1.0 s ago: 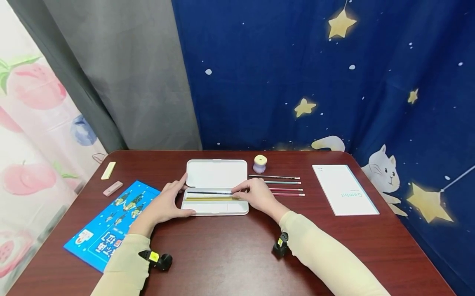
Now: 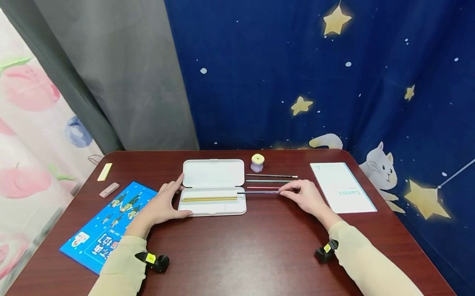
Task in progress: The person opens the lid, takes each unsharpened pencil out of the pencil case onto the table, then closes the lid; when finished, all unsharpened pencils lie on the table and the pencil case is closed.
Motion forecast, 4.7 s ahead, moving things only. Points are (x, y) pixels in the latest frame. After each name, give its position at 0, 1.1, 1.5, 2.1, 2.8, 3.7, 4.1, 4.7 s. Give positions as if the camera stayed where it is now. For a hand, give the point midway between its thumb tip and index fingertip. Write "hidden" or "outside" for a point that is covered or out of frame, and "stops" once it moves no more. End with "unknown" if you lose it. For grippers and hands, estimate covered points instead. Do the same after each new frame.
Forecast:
dark blue pencil: (263, 192) (273, 199) stops
yellow pencil: (210, 197) (210, 197) (210, 197) (210, 197) (210, 197) (210, 197) (210, 197) (223, 192)
right hand: (276, 192) (286, 199) (286, 200) (284, 191) (247, 187) (223, 195) (222, 196) (238, 190)

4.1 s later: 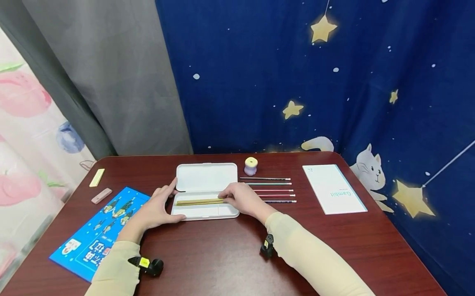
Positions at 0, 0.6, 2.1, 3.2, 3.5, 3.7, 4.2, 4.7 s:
yellow pencil: (204, 201) (217, 195) (266, 206) (269, 208) stops
right hand: (216, 199) (232, 193) (278, 206) (280, 209) (280, 208) (279, 206) (263, 189) (228, 194)

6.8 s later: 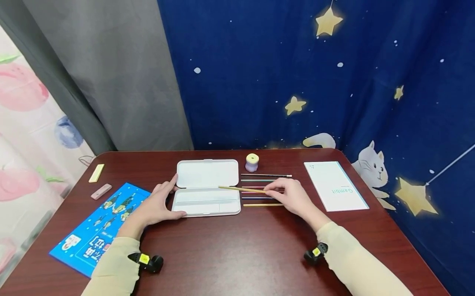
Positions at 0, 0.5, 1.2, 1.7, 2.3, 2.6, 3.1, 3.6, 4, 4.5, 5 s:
yellow pencil: (246, 190) (268, 202) (270, 208) (271, 211) stops
right hand: (260, 192) (282, 203) (283, 208) (284, 210) (284, 212) (284, 204) (261, 189) (227, 194) (222, 196) stops

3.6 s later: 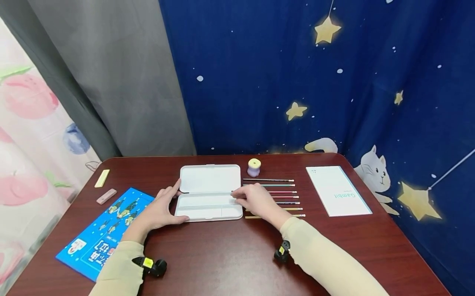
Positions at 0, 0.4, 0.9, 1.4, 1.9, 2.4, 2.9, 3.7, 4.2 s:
light blue pencil: (208, 206) (208, 206) (208, 205) (207, 202) (223, 198) (255, 204) (270, 216) (273, 222) (273, 222)
right hand: (229, 198) (224, 200) (221, 202) (222, 199) (241, 197) (272, 205) (286, 215) (289, 222) (289, 223)

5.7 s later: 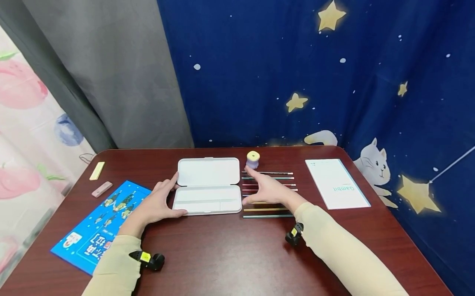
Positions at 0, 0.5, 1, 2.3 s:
white hinged pencil case: (208, 188) (208, 188) (207, 190) (207, 199)
right hand: (239, 184) (232, 178) (234, 180) (233, 210)

